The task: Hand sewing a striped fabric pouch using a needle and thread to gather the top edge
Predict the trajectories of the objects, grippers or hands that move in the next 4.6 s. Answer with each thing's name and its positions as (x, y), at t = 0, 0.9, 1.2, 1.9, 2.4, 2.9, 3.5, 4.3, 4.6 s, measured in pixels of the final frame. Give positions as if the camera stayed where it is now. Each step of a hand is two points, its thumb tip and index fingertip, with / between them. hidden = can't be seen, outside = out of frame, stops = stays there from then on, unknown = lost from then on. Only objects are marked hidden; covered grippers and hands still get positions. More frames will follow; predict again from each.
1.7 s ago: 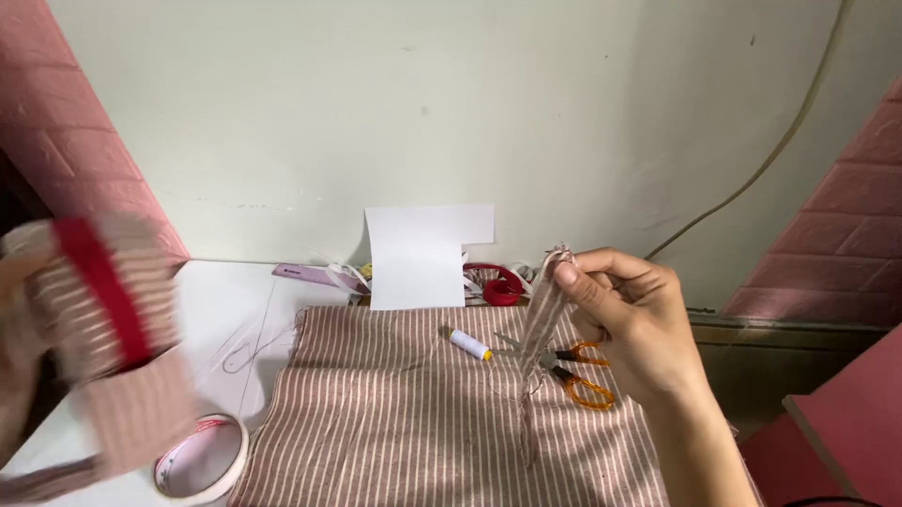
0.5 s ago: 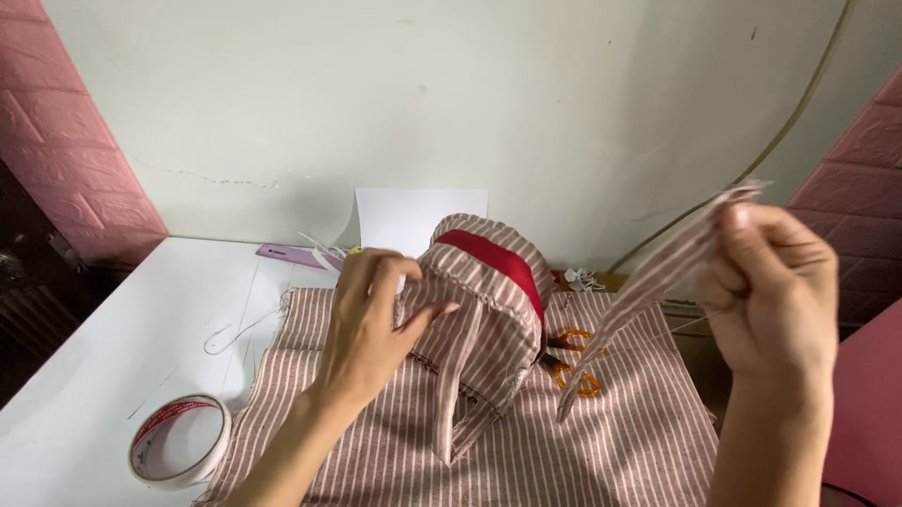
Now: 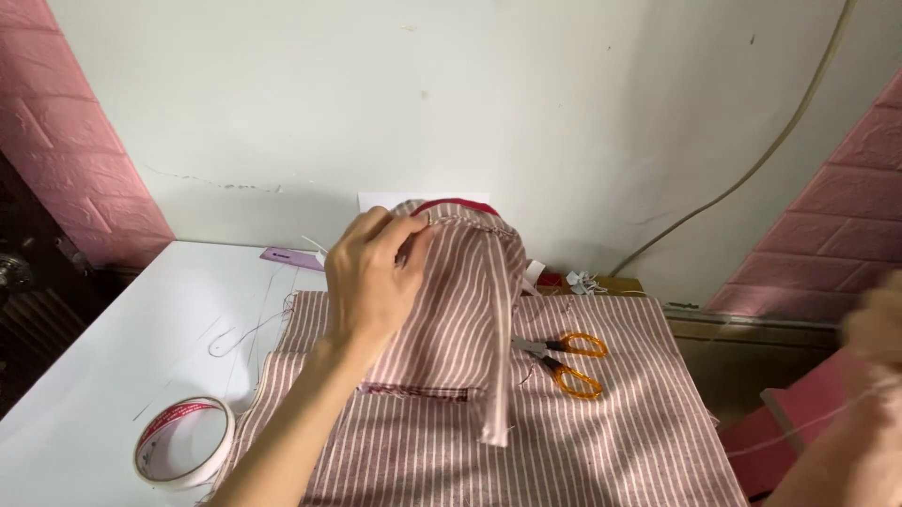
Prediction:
striped fabric pouch with red band: (440, 303) (407, 332) (407, 331) (407, 341) (407, 340) (406, 341) (416, 336) (409, 325) (409, 325)
striped fabric strap: (562, 314) (432, 354) (431, 374) (415, 386) (410, 390) (404, 400) (378, 404) (405, 404) (396, 421)
left hand: (433, 234)/(425, 231) (450, 265)/(455, 250) (417, 286)/(424, 267) (423, 300)/(432, 296) (423, 310)/(429, 303) (436, 312)/(435, 297) (436, 317)/(436, 296) (424, 364)/(430, 332) (434, 359)/(438, 336)
right hand: (779, 306)/(786, 307) (467, 293)/(470, 308) (457, 309)/(460, 325) (453, 310)/(444, 314) (446, 321)/(440, 325) (438, 334)/(453, 323) (451, 334)/(461, 366) (438, 360)/(458, 332) (442, 356)/(453, 344)

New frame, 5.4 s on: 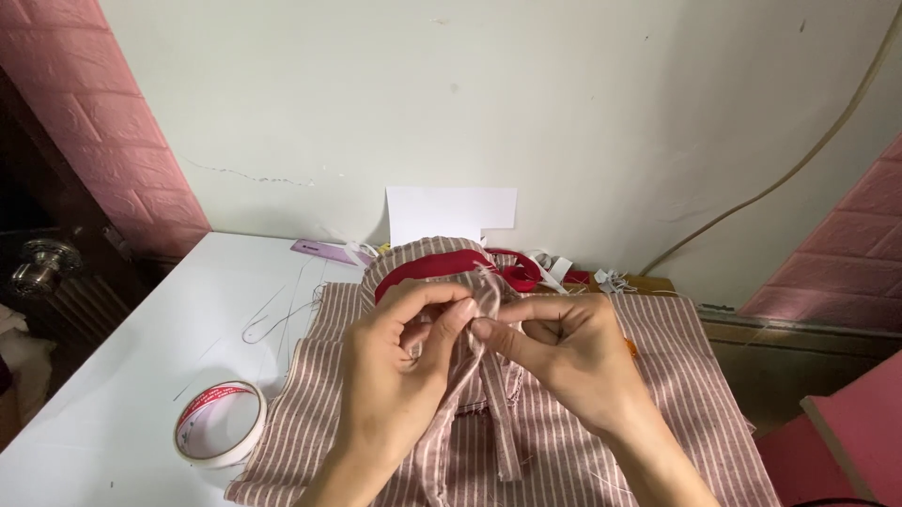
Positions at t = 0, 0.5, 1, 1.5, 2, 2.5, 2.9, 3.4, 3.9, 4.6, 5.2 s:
striped fabric pouch with red band: (448, 310) (448, 310) (448, 310) (448, 310) (448, 310) (448, 310) (448, 310) (448, 310) (448, 310) (439, 342) (439, 332)
striped fabric strap: (445, 401) (494, 360) (478, 304) (470, 305) (464, 323) (447, 306) (440, 306) (410, 336) (404, 348) (385, 381) (412, 390)
left hand: (467, 314)/(473, 301) (488, 349)/(490, 326) (482, 308)/(473, 299) (483, 330)/(477, 322) (468, 310)/(462, 295) (450, 238)/(450, 222) (456, 232)/(458, 224) (416, 192)/(439, 205) (414, 235)/(441, 242) (434, 312)/(448, 299) (439, 324)/(440, 315)
right hand: (482, 336)/(479, 330) (508, 310)/(504, 309) (493, 337)/(485, 326) (494, 341)/(493, 330) (470, 381)/(472, 365) (442, 406)/(457, 410) (444, 408)/(451, 409) (400, 495)/(413, 502) outside/(419, 503) (470, 441)/(418, 420) (461, 429)/(432, 423)

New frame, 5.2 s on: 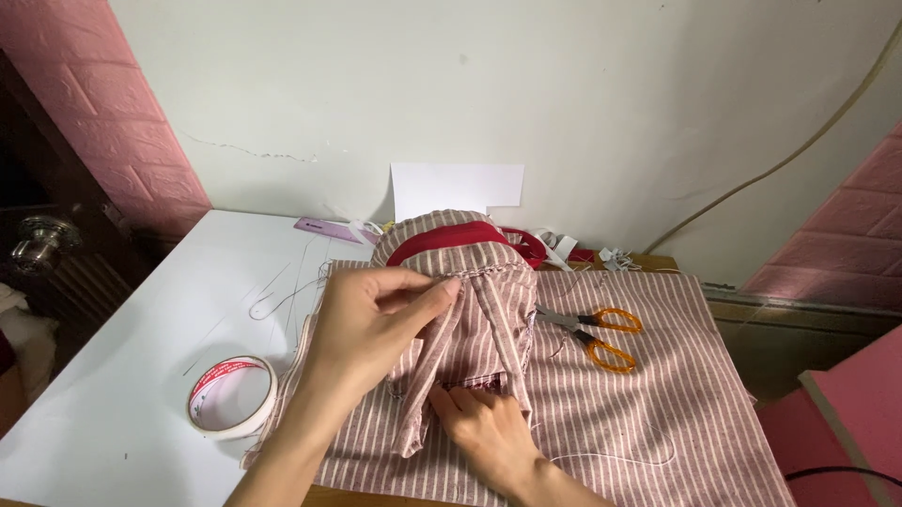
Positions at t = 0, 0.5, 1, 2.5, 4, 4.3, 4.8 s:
striped fabric strap: (427, 363) (433, 361) (416, 314) (422, 309) (397, 310) (411, 311) (410, 324)
left hand: (454, 298)/(454, 290) (460, 285)/(445, 247) (445, 226)/(443, 202) (450, 215)/(450, 200) (426, 222)/(429, 201) (434, 223)/(435, 203) (446, 230)/(440, 201)
right hand: (469, 404)/(441, 398) (468, 409)/(447, 412) (528, 361)/(520, 356) (417, 410)/(412, 403) (415, 390)/(413, 397) (419, 392)/(419, 396) (415, 421)/(412, 416)

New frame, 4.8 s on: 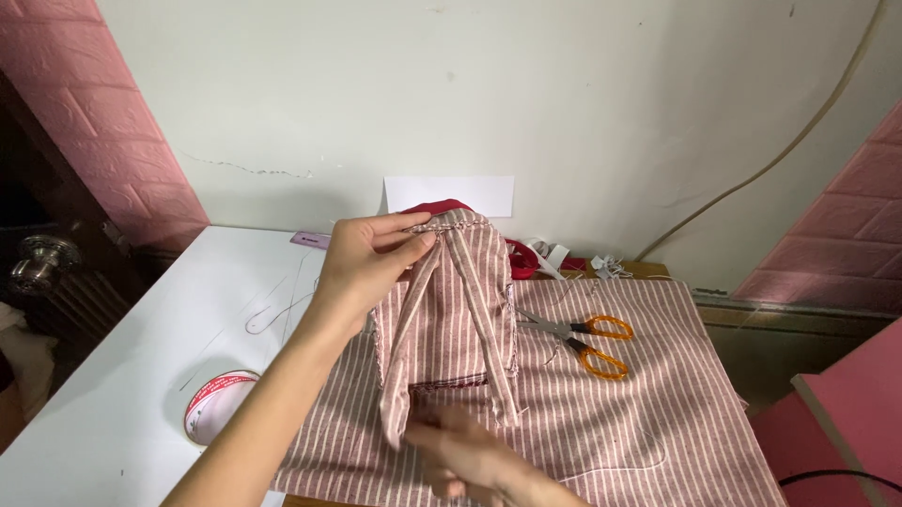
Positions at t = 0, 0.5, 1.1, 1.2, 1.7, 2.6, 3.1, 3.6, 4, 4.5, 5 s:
striped fabric strap: (403, 335) (408, 353) (409, 364) (413, 364) (430, 373) (469, 386) (445, 396) (466, 382) (462, 379) (461, 376) (453, 370)
left hand: (437, 242)/(431, 215) (441, 245)/(427, 222) (440, 268)/(435, 241) (437, 271)/(436, 244) (457, 296)/(424, 236) (455, 315)/(447, 294) (443, 330)/(448, 326) (445, 317)/(446, 298) (440, 309)/(443, 293) (436, 293)/(433, 279) (442, 293)/(418, 280)
right hand: (410, 432)/(408, 427) (520, 318)/(488, 302) (448, 289)/(454, 286) (448, 287)/(453, 288) (458, 278)/(458, 276) (464, 296)/(464, 291) (460, 312)/(453, 311) (460, 305)/(457, 303) (458, 299)/(454, 298) (459, 282)/(452, 257) (462, 283)/(458, 265)

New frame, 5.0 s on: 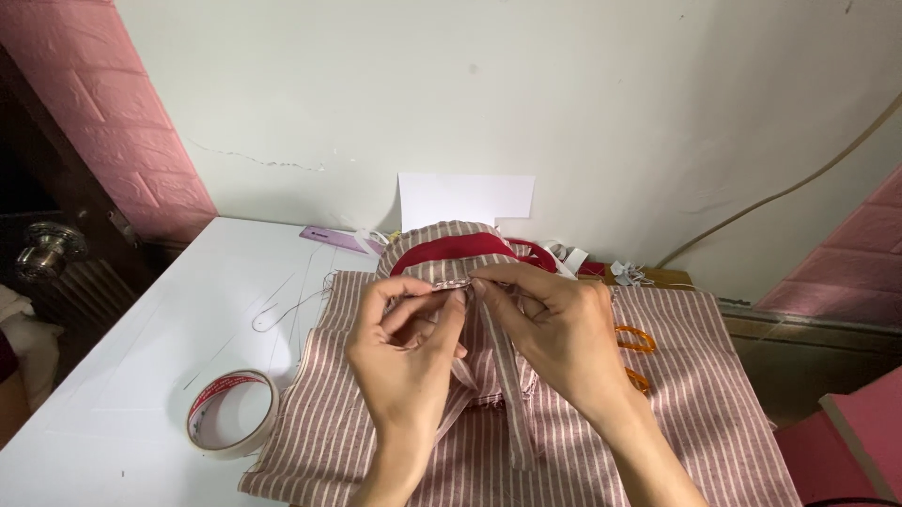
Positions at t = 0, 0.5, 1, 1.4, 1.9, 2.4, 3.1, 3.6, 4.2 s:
striped fabric pouch with red band: (462, 313) (464, 313) (463, 310) (465, 312) (460, 315) (462, 314) (458, 317) (481, 294) (515, 288)
striped fabric strap: (469, 387) (477, 392) (468, 384) (465, 380) (461, 380) (460, 378) (474, 385) (497, 341) (552, 326)
sewing needle with white thread: hidden hidden hidden (528, 276) (471, 288) (468, 283) (474, 275) (528, 217) (557, 219)
left hand: (459, 303)/(435, 289) (460, 302)/(432, 265) (456, 288)/(428, 251) (463, 299)/(448, 272) (461, 304)/(447, 270) (464, 302)/(447, 267) (446, 274)/(456, 273) (508, 228)/(510, 216) (531, 228)/(544, 218)
right hand: (482, 295)/(478, 274) (485, 297)/(477, 276) (536, 307)/(521, 254) (559, 293)/(532, 280) (480, 306)/(479, 281) (489, 304)/(480, 280) (494, 282)/(481, 270) (540, 236)/(531, 214) (563, 234)/(555, 211)

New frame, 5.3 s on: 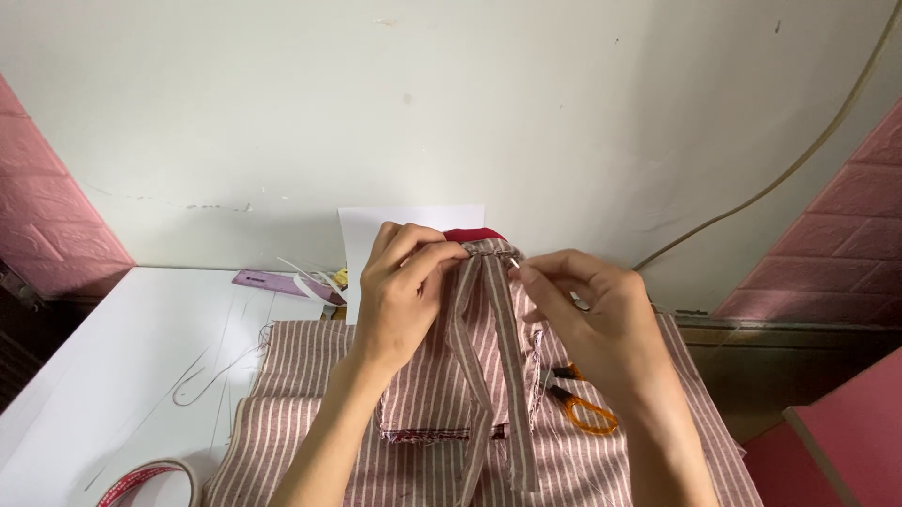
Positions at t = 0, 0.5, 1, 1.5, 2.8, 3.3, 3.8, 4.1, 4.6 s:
striped fabric pouch with red band: (458, 338) (457, 340) (458, 342) (458, 343) (463, 348) (478, 346) (476, 341) (467, 338) (468, 339)
striped fabric strap: (479, 387) (473, 389) (460, 392) (460, 392) (495, 400) (503, 404) (491, 399) (476, 398) (478, 400)
sewing needle with white thread: (514, 263) (482, 283) (478, 280) (478, 283) (503, 281) (516, 282) (730, 226) (721, 296) (854, 363)
left hand: (455, 255)/(462, 253) (445, 253)/(469, 249) (449, 258)/(468, 257) (447, 261)/(469, 261) (476, 263)/(491, 274) (500, 276)/(512, 293) (478, 280)/(492, 283) (452, 272)/(469, 271) (455, 273)/(472, 268)
right hand: (522, 279)/(516, 278) (480, 298)/(479, 288) (484, 295)/(477, 284) (481, 296)/(474, 284) (487, 305)/(484, 294) (526, 289)/(527, 275) (739, 220)/(730, 231) outside outside

